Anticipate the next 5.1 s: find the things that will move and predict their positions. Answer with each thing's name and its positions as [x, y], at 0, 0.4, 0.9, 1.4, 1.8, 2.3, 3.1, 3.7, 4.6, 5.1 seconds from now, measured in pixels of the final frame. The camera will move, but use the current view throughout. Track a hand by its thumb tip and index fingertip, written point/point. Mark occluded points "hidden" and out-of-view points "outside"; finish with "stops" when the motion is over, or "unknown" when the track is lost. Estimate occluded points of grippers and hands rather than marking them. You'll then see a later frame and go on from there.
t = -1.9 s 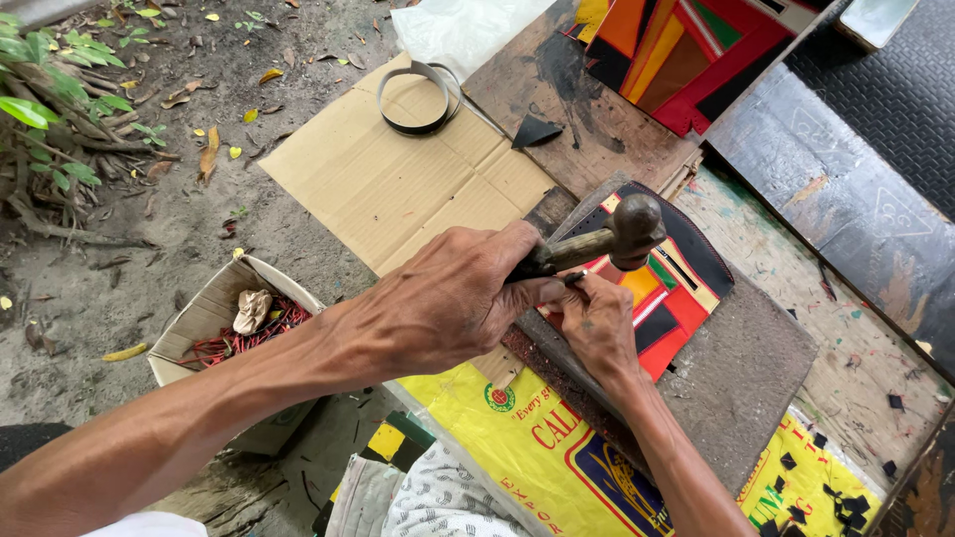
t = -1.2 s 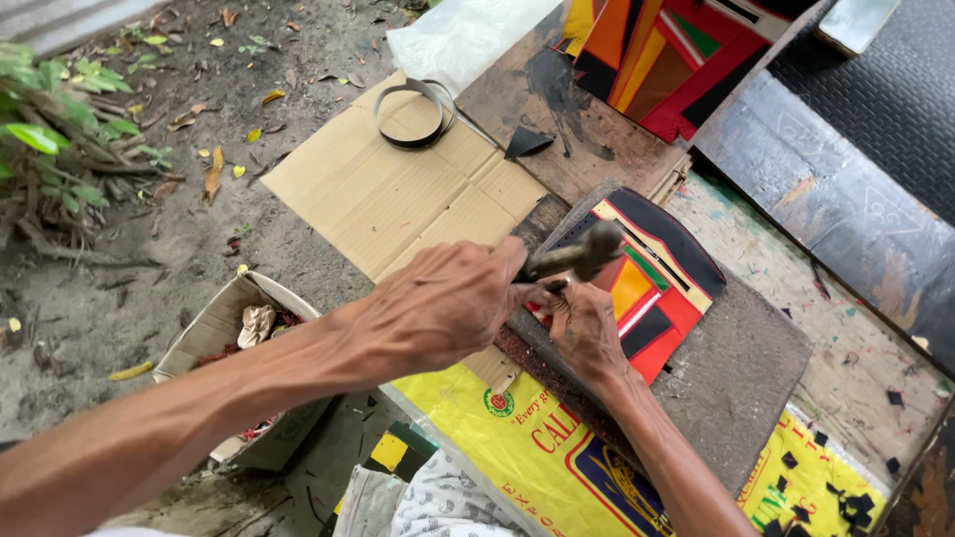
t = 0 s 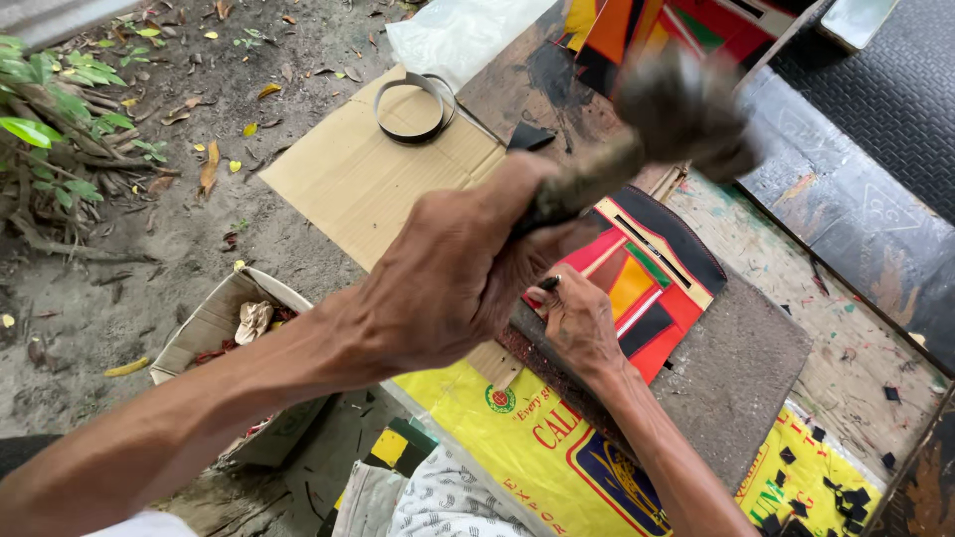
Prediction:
ball-peen hammer: [597, 175] [493, 262] [503, 284] [502, 259] [573, 246] [579, 243] [547, 163] [501, 278] [503, 278] [558, 288]
small metal hole punch: [546, 285] [547, 284] [581, 288] [578, 291] [568, 291] [559, 292] [544, 292] [584, 279] [571, 300] [562, 297]
left hand: [542, 246]/[518, 230] [485, 289]/[450, 283] [494, 308]/[463, 303] [487, 290]/[451, 285] [534, 293]/[499, 284] [551, 287]/[522, 273] [526, 246]/[511, 230] [491, 306]/[460, 298] [492, 301]/[462, 292] [536, 303]/[505, 290]
right hand: [540, 285]/[542, 288] [539, 288]/[543, 285] [564, 290]/[560, 295] [572, 298]/[563, 295] [558, 296]/[559, 297] [550, 293]/[546, 293] [533, 294]/[540, 296] [569, 274]/[570, 290] [566, 299]/[562, 299] [554, 301]/[553, 289]

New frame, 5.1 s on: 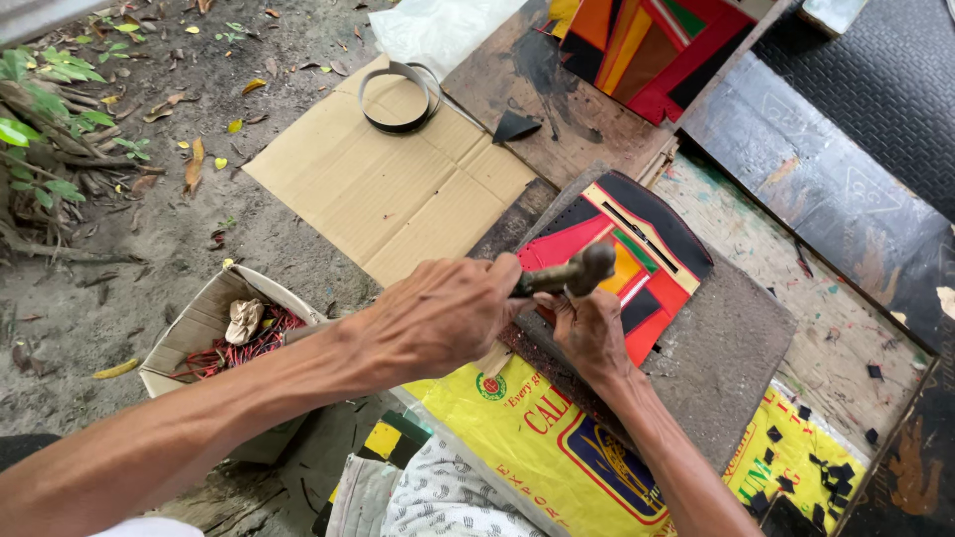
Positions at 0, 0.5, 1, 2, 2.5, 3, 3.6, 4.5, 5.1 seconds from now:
ball-peen hammer: [549, 279] [557, 253] [502, 260] [513, 258] [556, 271] [541, 262] [508, 269] [489, 217] [486, 225]
small metal hole punch: [554, 289] [546, 287] [544, 284] [575, 290] [558, 293] [553, 291] [552, 296] [602, 269] [551, 278]
left hand: [528, 295]/[497, 282] [519, 282]/[498, 266] [481, 292]/[448, 282] [494, 287]/[459, 277] [522, 292]/[501, 279] [501, 281]/[495, 263] [496, 298]/[464, 282] [493, 254]/[469, 254] [516, 271]/[492, 254]
right hand: [546, 293]/[544, 281] [542, 292]/[540, 281] [538, 290]/[540, 287] [565, 293]/[558, 291] [547, 294]/[550, 290] [543, 298]/[545, 291] [544, 303]/[548, 295] [581, 274]/[573, 278] [539, 277]/[540, 281]

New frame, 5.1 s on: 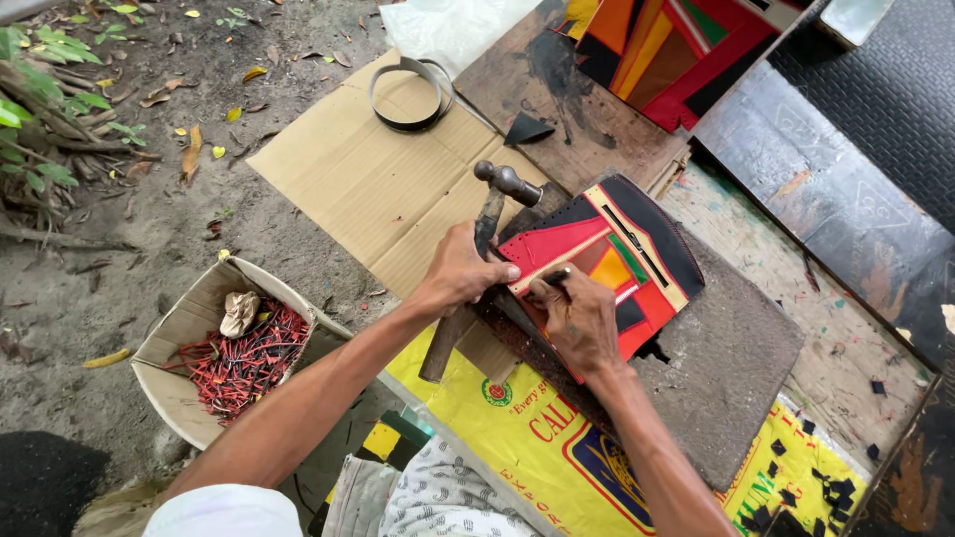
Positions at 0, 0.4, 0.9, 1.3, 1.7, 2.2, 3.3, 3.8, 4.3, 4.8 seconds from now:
ball-peen hammer: [486, 224] [476, 230] [481, 225] [491, 228] [488, 200] [511, 245] [582, 178] [487, 268] stops
small metal hole punch: [551, 279] [578, 372] [624, 296] [590, 296] [572, 288] [566, 284] [538, 282] [541, 283] [573, 283] [571, 283]
left hand: [516, 271]/[491, 252] [516, 265]/[492, 243] [508, 269]/[485, 248] [518, 282]/[490, 250] [505, 238]/[466, 241] [510, 277]/[479, 268] [544, 247]/[507, 231] [479, 293]/[446, 285] stops
right hand: [538, 278]/[539, 281] [570, 369]/[560, 376] [630, 294]/[615, 294] [582, 295]/[575, 295] [570, 292]/[560, 286] [560, 292]/[555, 284] [524, 285]/[533, 283] [534, 287]/[538, 282] [564, 286]/[560, 288] [562, 288]/[558, 284]

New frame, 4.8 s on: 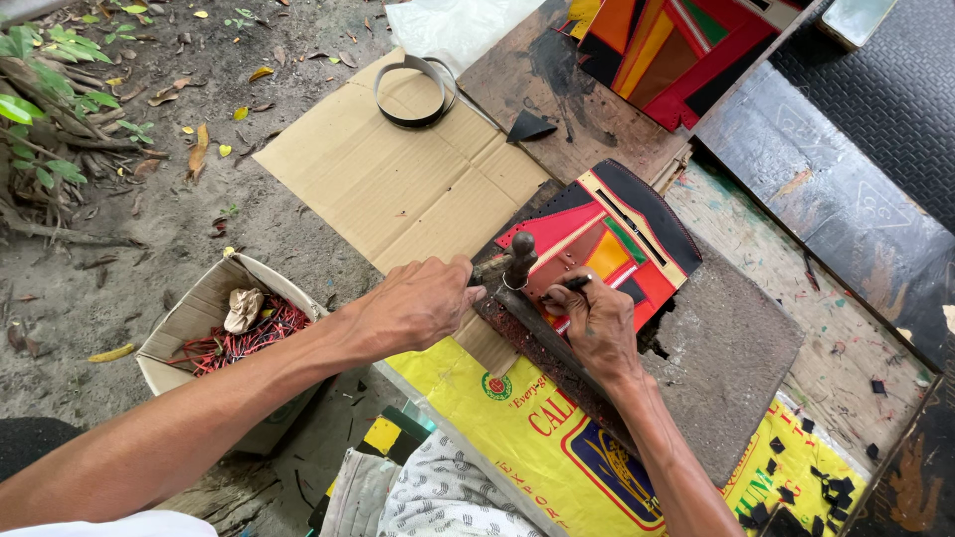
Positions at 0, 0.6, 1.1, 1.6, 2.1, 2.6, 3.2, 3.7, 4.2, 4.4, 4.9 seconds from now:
ball-peen hammer: [492, 267] [569, 229] [621, 127] [492, 268] [496, 274] [497, 274] [612, 190] [498, 268] [492, 278] stops
small metal hole punch: [573, 283] [557, 286] [549, 281] [553, 283] [573, 287] [562, 297] [556, 288] [554, 292] [576, 306] stops
left hand: [481, 294]/[450, 286] [539, 268]/[509, 253] [573, 221]/[539, 214] [481, 292]/[453, 284] [480, 300]/[453, 291] [483, 293]/[456, 284] [570, 250]/[539, 239] [486, 293]/[457, 285] [477, 303]/[451, 296] stops
right hand: [563, 288]/[560, 285] [543, 288]/[550, 290] [535, 284]/[542, 287] [543, 286]/[548, 283] [563, 294]/[560, 293] [560, 300]/[554, 298] [543, 290]/[550, 289] [546, 295]/[553, 290] [567, 310]/[564, 311] [569, 308]/[565, 309] [569, 311]/[557, 311]

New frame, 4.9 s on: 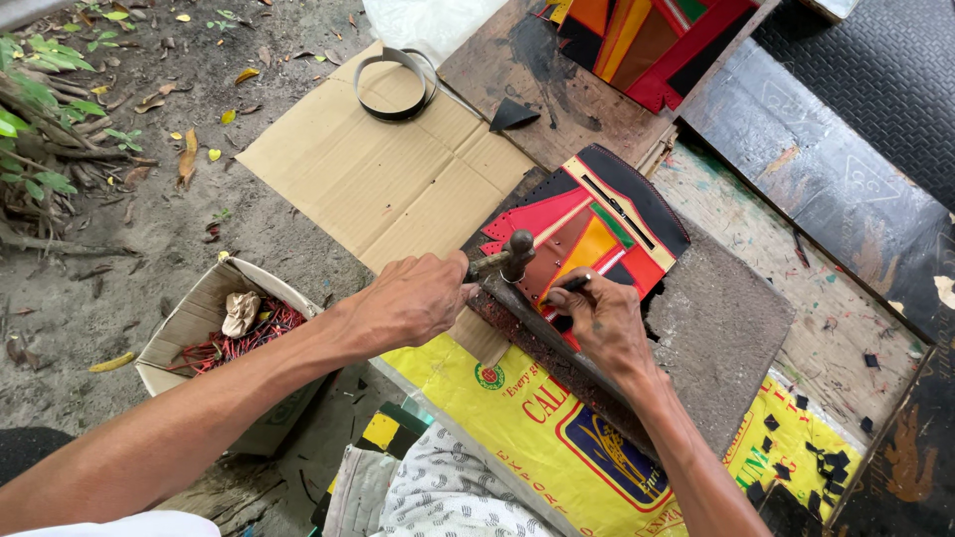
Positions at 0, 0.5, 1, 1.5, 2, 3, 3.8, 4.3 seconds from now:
ball-peen hammer: [486, 264] [481, 267] [451, 300] [450, 303] [541, 280] [496, 261] [459, 226] [447, 231]
small metal hole punch: [570, 285] [567, 289] [562, 288] [559, 295] [555, 294] [548, 292] [590, 322] [577, 310]
left hand: [474, 291]/[446, 282] [466, 293]/[439, 284] [464, 314]/[445, 306] [462, 316]/[444, 314] [531, 293]/[503, 282] [475, 292]/[448, 282] [491, 250]/[463, 246] [487, 254]/[464, 241]
right hand: [568, 293]/[556, 294] [565, 295]/[555, 293] [555, 293]/[550, 293] [547, 299]/[548, 298] [546, 288]/[547, 278] [538, 295]/[543, 287] [582, 317]/[575, 318] [573, 306]/[566, 310]

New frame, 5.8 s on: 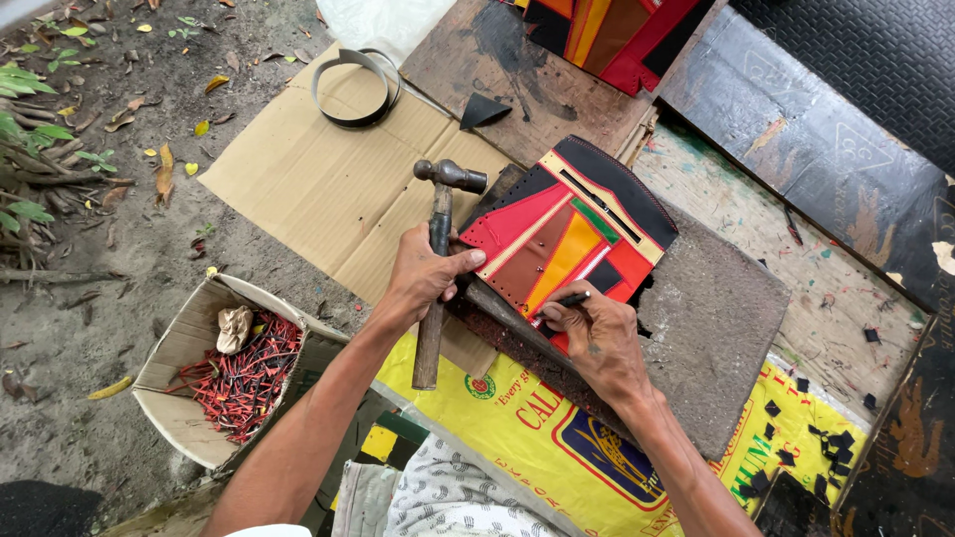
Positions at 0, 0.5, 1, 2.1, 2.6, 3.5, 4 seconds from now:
ball-peen hammer: [440, 233] [431, 199] [516, 247] [552, 254] [523, 284] [513, 272] [483, 272]
small metal hole punch: [566, 301] [565, 291] [566, 282] [558, 289] hidden hidden [563, 281]
left hand: [481, 255]/[458, 244] [452, 215]/[424, 237] [516, 279]/[484, 276] [536, 300]/[498, 281] [515, 302]/[483, 286] [499, 303]/[468, 285] [471, 299]/[440, 293]
right hand: [557, 307]/[550, 306] [564, 296]/[555, 295] [557, 289]/[553, 291] [548, 292]/[549, 288] [536, 291]/[544, 282] [537, 290]/[537, 281] [543, 282]/[560, 287]

